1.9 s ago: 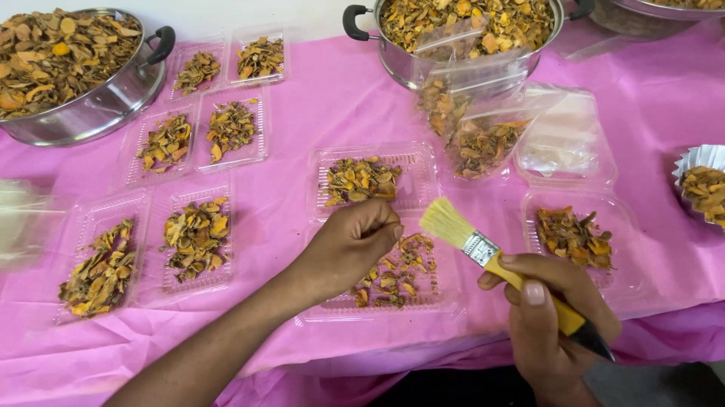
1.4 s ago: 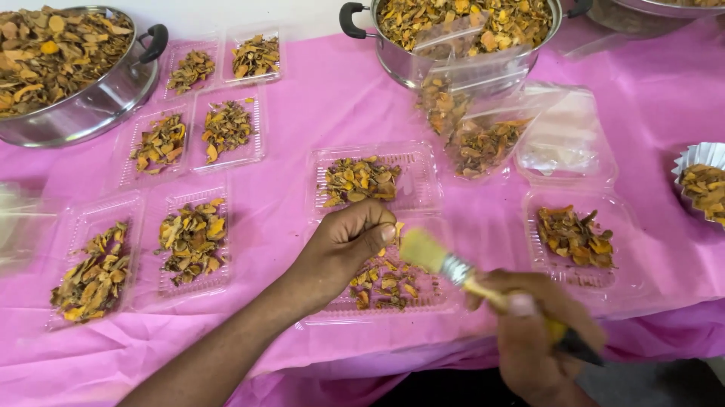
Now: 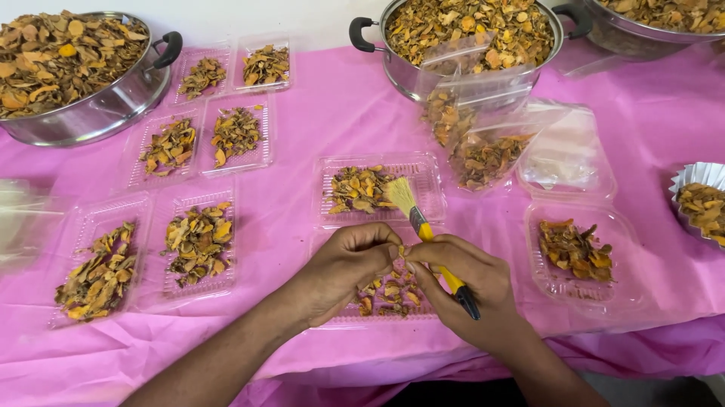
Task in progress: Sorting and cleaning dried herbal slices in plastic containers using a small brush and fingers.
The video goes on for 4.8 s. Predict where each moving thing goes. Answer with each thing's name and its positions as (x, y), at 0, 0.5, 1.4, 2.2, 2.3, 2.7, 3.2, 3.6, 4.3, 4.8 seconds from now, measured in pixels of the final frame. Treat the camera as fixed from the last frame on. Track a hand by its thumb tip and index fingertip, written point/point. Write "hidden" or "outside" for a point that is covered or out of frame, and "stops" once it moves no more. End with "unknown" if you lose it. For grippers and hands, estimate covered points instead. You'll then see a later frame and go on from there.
small yellow-handled brush: (432, 246) (448, 302) (566, 224) (525, 254) (496, 255) (425, 250) (375, 262) (382, 264) (476, 271) (466, 251)
small dried herbal slice: (401, 251) (383, 232) hidden hidden hidden hidden hidden hidden hidden hidden
left hand: (398, 254)/(398, 259) (382, 256)/(370, 255) (346, 265)/(346, 263) (375, 254)/(352, 266) (375, 256)/(353, 265) (329, 250)/(327, 263) (321, 246)/(316, 261) (326, 243)/(306, 261) (322, 277)/(327, 283) (399, 258)/(389, 264)
right hand: (412, 265)/(407, 258) (470, 324)/(448, 292) (540, 236)/(534, 232) (510, 272)/(498, 263) (480, 274)/(468, 265) (422, 274)/(401, 255) (376, 275)/(361, 267) (375, 273)/(372, 273) (475, 275)/(459, 265) (466, 264)/(447, 250)

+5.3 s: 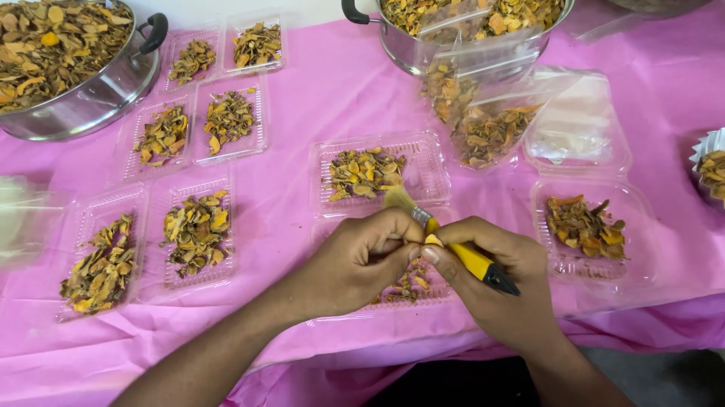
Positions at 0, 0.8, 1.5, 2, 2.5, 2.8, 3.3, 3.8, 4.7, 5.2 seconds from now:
small yellow-handled brush: (451, 242) (447, 259) (454, 298) (434, 225) (446, 225) (496, 287) (449, 229) (641, 226) hidden hidden
small yellow dried herbal slice: (432, 240) (420, 243) (386, 216) (395, 223) (403, 231) (397, 226) (415, 241) hidden hidden hidden
left hand: (419, 249)/(417, 259) (411, 257)/(404, 264) (381, 237)/(364, 239) (395, 242)/(396, 251) (396, 245)/(385, 254) (388, 240)/(382, 249) (405, 253)/(403, 264) (412, 265)/(419, 256) (396, 246)/(389, 251) (392, 236)/(391, 246)
right hand: (429, 255)/(430, 248) (421, 256)/(440, 281) (465, 310)/(449, 286) (413, 249)/(410, 237) (438, 236)/(431, 220) (498, 298)/(469, 273) (432, 254)/(423, 229) (594, 217)/(602, 211) outside/(718, 384) unknown

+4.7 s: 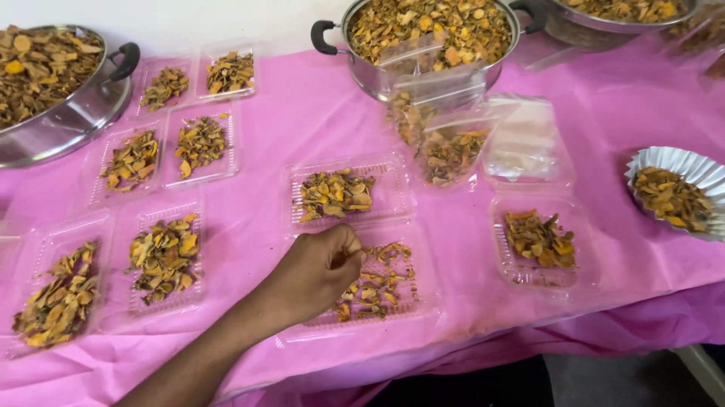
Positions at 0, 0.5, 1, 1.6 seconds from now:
left hand: (359, 261)/(352, 267) (354, 252)/(353, 262) (358, 255)/(350, 266) (357, 241)/(346, 257)

